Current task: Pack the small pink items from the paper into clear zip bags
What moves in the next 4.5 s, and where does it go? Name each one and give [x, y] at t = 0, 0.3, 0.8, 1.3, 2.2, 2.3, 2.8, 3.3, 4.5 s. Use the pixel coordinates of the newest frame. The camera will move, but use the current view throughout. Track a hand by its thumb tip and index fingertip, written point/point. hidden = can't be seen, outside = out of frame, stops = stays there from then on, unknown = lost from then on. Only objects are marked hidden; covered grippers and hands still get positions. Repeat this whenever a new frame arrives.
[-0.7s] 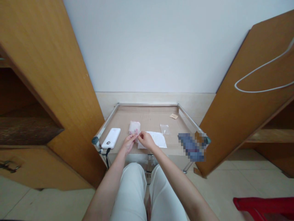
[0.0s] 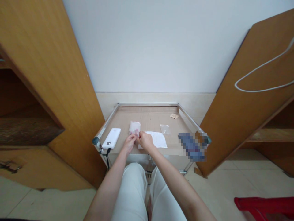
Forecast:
left hand: [138, 137]/[136, 139] [138, 137]/[135, 139] [137, 136]/[134, 139] [137, 136]/[134, 139] [133, 133]/[134, 133] [133, 133]/[134, 132] [133, 134]/[135, 130] [139, 140]/[139, 136] [139, 138]/[139, 130]
right hand: [137, 137]/[139, 137] [138, 136]/[139, 136] [143, 134]/[144, 134] [143, 135]/[139, 134] [140, 136]/[140, 137] [140, 135]/[141, 136] [142, 137]/[141, 141] [138, 133]/[139, 135] [142, 138]/[140, 139]

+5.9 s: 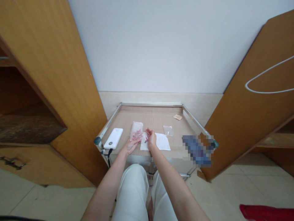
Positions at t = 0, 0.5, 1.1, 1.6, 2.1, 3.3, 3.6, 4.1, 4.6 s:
clear zip bag: [139, 136] [143, 136] [143, 136] [144, 136] [145, 134] [144, 135] [141, 135] stops
small pink items: [138, 137] [144, 137] [145, 137] [146, 137] [147, 137] [147, 139] stops
left hand: [141, 139]/[140, 132] [146, 140]/[143, 134] [146, 139]/[142, 131] [148, 142]/[145, 130] [149, 136]/[147, 129] [146, 136]/[144, 130] [141, 136]/[141, 131] [140, 137]/[139, 130] [140, 139]/[139, 130]
right hand: [151, 129]/[146, 128] [151, 130]/[145, 129] [153, 131]/[148, 130] [153, 131]/[148, 130] [152, 131]/[148, 130] [153, 130]/[148, 130] [152, 130]/[148, 130] [150, 130]/[148, 131] [143, 135]/[144, 137]

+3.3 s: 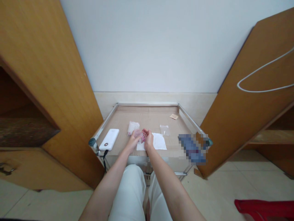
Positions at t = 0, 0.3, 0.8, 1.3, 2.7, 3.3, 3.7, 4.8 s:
clear zip bag: [140, 135] [137, 135] [134, 135] [135, 136] [143, 139] [143, 143] stops
left hand: [142, 136]/[140, 130] [137, 136]/[137, 131] [136, 137]/[135, 130] [135, 139]/[135, 130] [140, 136]/[140, 136] [140, 136]/[139, 138] [140, 137]/[139, 139] [141, 139]/[140, 140]
right hand: [149, 130]/[144, 130] [148, 130]/[144, 130] [146, 130]/[144, 131] [139, 135]/[140, 137] [149, 135]/[149, 139] [148, 136]/[148, 141] stops

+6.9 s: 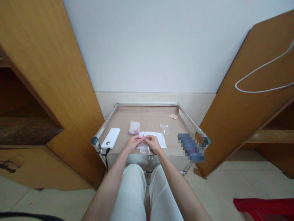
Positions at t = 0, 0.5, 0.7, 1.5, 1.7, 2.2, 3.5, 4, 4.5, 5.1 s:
clear zip bag: [143, 145] [143, 145] [143, 144] [144, 141] [144, 140] [145, 138] [142, 133] [143, 133] [144, 131] [161, 125]
left hand: [144, 139]/[143, 140] [144, 138]/[143, 139] [143, 137]/[141, 138] [141, 136]/[141, 137] [143, 137]/[142, 138] [144, 139]/[144, 140] [140, 136]/[140, 135] [138, 135]/[138, 134] stops
right hand: [144, 139]/[143, 139] [144, 139]/[144, 140] [145, 137]/[144, 139] [147, 135]/[145, 136] [148, 134]/[145, 134] [150, 132]/[147, 132] [146, 136]/[147, 129] [148, 135]/[147, 132] [149, 134]/[148, 131] [165, 127]/[163, 125]

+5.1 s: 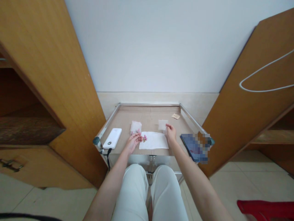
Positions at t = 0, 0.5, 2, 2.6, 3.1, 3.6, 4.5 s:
clear zip bag: [163, 125] [166, 129] stops
left hand: [140, 136]/[140, 135] [140, 136]/[140, 135] [140, 135]/[140, 135] [140, 130]/[142, 127] [138, 132]/[139, 131] [137, 131]/[138, 132] [131, 123]/[133, 123]
right hand: [167, 127]/[165, 125] [170, 129]/[168, 128] [154, 133]/[152, 134] stops

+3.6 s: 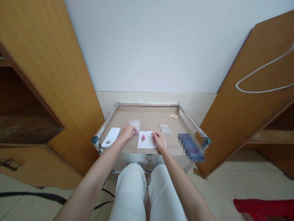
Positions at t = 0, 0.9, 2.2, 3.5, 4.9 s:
clear zip bag with pink pieces: [135, 126] [133, 124] [137, 132] [136, 134] [135, 136]
left hand: [135, 131]/[136, 132] [130, 123]/[131, 122] [132, 134]/[132, 133] [135, 138]/[135, 136] [136, 136]/[136, 135]
right hand: [154, 134]/[151, 135] [154, 134]/[151, 135] [151, 133]/[149, 135] [141, 132]/[140, 133] [136, 136]/[136, 136]

